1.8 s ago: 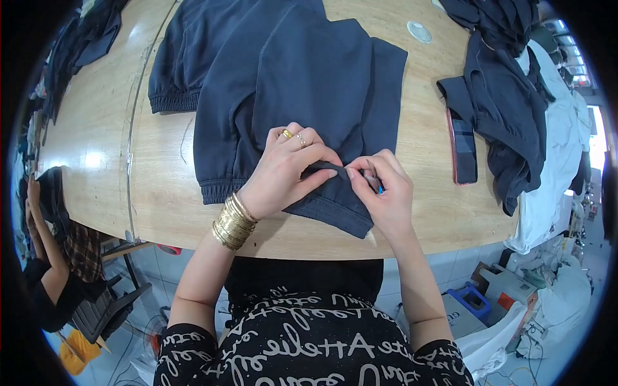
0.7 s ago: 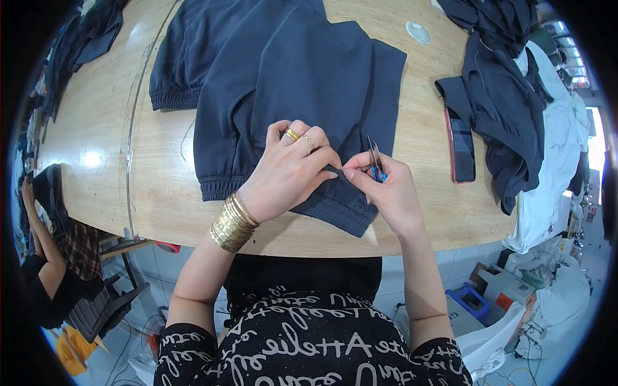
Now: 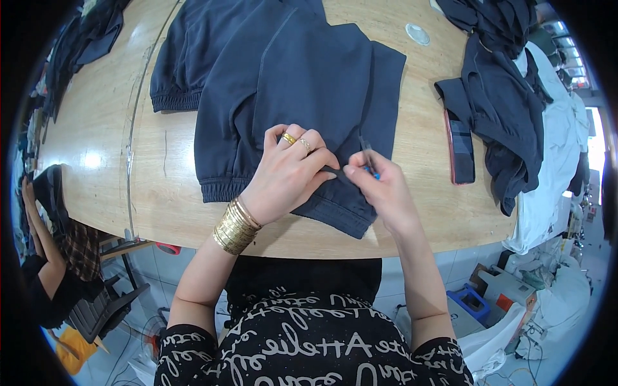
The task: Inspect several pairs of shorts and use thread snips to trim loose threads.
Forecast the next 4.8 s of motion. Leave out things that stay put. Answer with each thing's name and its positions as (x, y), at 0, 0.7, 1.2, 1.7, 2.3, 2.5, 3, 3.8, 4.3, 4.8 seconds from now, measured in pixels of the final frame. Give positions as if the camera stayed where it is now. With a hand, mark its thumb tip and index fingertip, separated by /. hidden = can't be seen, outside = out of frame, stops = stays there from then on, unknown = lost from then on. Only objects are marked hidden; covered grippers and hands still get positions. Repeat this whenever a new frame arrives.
dark navy shorts: (299, 113) (300, 112) (300, 112) (300, 111) (303, 149) (307, 161) (307, 158) (315, 176) (310, 174) (304, 172)
blue-handled thread snips: (371, 166) (373, 179) (369, 182) (370, 181) (429, 100) (388, 91) (367, 203) (393, 137) (395, 156) (405, 96)
right hand: (345, 169)/(349, 171) (361, 184)/(367, 170) (356, 187)/(364, 175) (356, 185)/(364, 173) (407, 94)/(411, 88) (374, 89)/(382, 75) (364, 192)/(361, 184) (367, 141)/(364, 138) (366, 161)/(365, 165) (383, 96)/(382, 88)

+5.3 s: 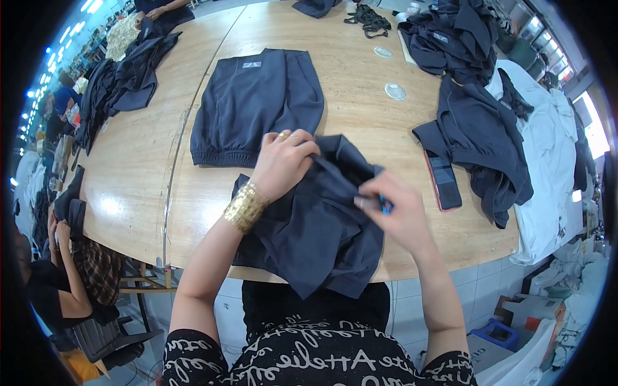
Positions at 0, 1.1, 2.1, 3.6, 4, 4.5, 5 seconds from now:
dark navy shorts: (314, 220) (301, 223) (319, 192) (373, 236) (361, 239) stops
blue-handled thread snips: (377, 204) (329, 277) (296, 232) (459, 193) (396, 224) (393, 217) (397, 219)
left hand: (305, 162)/(319, 151) (233, 253)/(224, 240) (273, 191)/(257, 164) (372, 189)/(374, 193) (355, 195)/(365, 196) (356, 198)/(365, 199) (359, 202)/(367, 200)
right hand: (364, 202)/(369, 190) (320, 269)/(310, 254) (280, 236)/(271, 185) (442, 193)/(457, 168) (379, 227)/(390, 210) (379, 219)/(389, 207) (380, 222)/(388, 211)

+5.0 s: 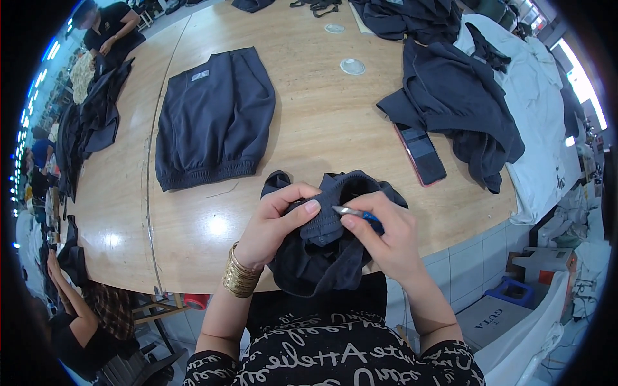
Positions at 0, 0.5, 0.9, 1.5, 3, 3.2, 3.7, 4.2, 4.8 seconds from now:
blue-handled thread snips: (361, 215) (375, 214) (383, 203) (363, 230) (363, 210) (363, 209) (365, 222) (383, 201) (379, 201)
left hand: (315, 205)/(326, 199) (320, 212)/(326, 191) (307, 208)/(313, 185) (322, 209)/(318, 181) (316, 205)/(313, 189) (326, 219)/(320, 203) (326, 221)/(320, 210) (320, 221)/(314, 212) (301, 215)/(305, 203)
right hand: (341, 222)/(349, 208) (344, 214)/(352, 202) (349, 211)/(356, 206) (348, 238)/(360, 211) (344, 214)/(351, 204) (339, 216)/(350, 206) (333, 216)/(340, 203) (364, 192)/(357, 196) (349, 204)/(350, 177)

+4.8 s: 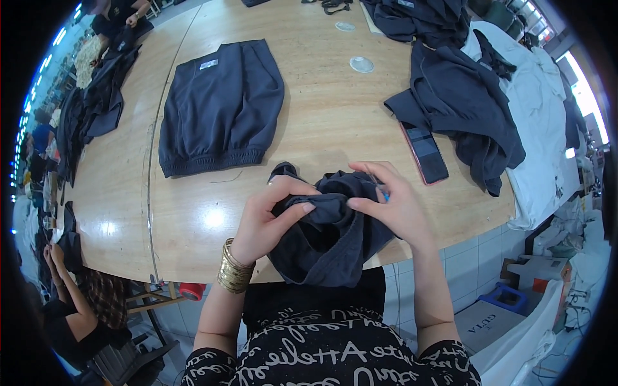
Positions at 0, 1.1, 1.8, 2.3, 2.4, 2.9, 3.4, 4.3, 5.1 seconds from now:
dark navy shorts: (326, 232) (298, 233) (286, 219) (303, 208) (301, 213) (286, 190) (310, 203) (293, 216) (291, 212)
blue-handled thread snips: (383, 195) (344, 147) (330, 168) (344, 137) (346, 126) (406, 132) (372, 127) (346, 219) (367, 195)
left hand: (307, 205)/(311, 193) (288, 201)/(279, 179) (254, 187)/(246, 179) (307, 232)/(306, 140) (310, 208)/(301, 126) (194, 182)/(204, 152) (324, 214)/(298, 133) (296, 197)/(312, 191) (288, 197)/(304, 198)
right hand: (354, 197)/(356, 170) (321, 156)/(325, 155) (324, 177)/(325, 139) (325, 160)/(321, 132) (323, 155)/(321, 122) (374, 137)/(368, 126) (340, 143)/(330, 146) (328, 202)/(324, 191) (331, 189)/(337, 175)

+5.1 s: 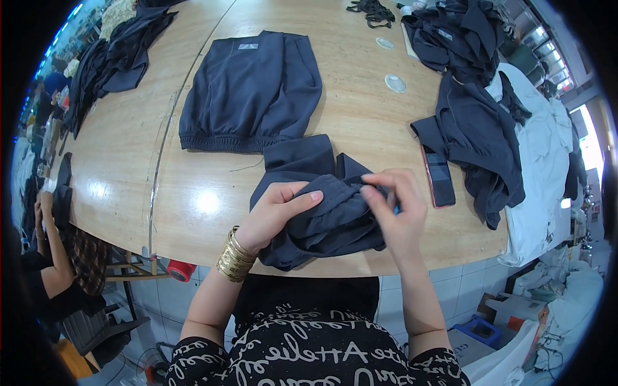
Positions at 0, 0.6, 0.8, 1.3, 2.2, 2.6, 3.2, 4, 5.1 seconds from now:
dark navy shorts: (319, 207) (319, 204) (321, 203) (319, 201) (318, 199) (320, 197) (322, 210) (320, 211) (337, 205)
blue-handled thread snips: (394, 205) (391, 206) (376, 223) (373, 222) (395, 217) (378, 220) (394, 212) (393, 225) (427, 242)
left hand: (320, 192)/(331, 196) (329, 207)/(337, 207) (330, 208)/(338, 210) (332, 214)/(333, 219) (333, 212)/(340, 210) (336, 225)/(345, 221) (303, 222)/(314, 216) (329, 237)/(337, 227) (260, 208)/(279, 186)
right hand: (361, 193)/(370, 181) (372, 210)/(386, 193) (361, 228)/(374, 205) (359, 226)/(372, 203) (369, 211)/(373, 211) (359, 228)/(373, 220) (368, 233)/(378, 229) (363, 249)/(374, 235) (421, 213)/(423, 206)

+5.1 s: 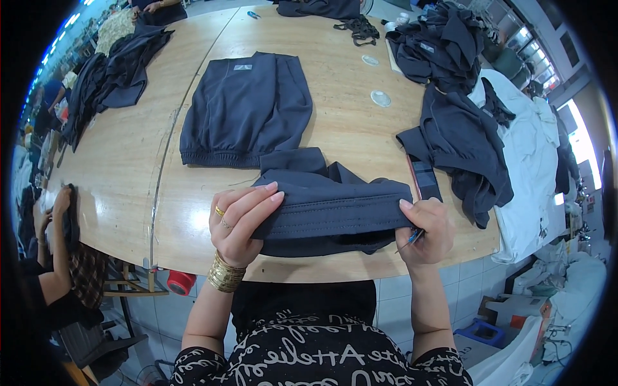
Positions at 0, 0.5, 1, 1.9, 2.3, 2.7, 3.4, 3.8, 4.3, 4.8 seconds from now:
dark navy shorts: (247, 110) (247, 110) (247, 110) (243, 115) (258, 135) (255, 140) (283, 124) (287, 56) (322, 28) (268, 154)
blue-handled thread snips: (413, 237) (411, 213) (378, 207) (336, 200) (284, 184) (307, 182) hidden hidden hidden (342, 219)
left hand: (259, 214)/(276, 193) (254, 208)/(279, 180) (258, 190)/(265, 171) (209, 159)/(204, 149) (214, 184)/(217, 189) (248, 212)/(245, 186) (175, 101)/(192, 92) (169, 67)/(184, 80) (165, 15)/(168, 10) (213, 225)/(209, 197)
right hand: (406, 212)/(406, 203) (405, 195)/(403, 177) unknown

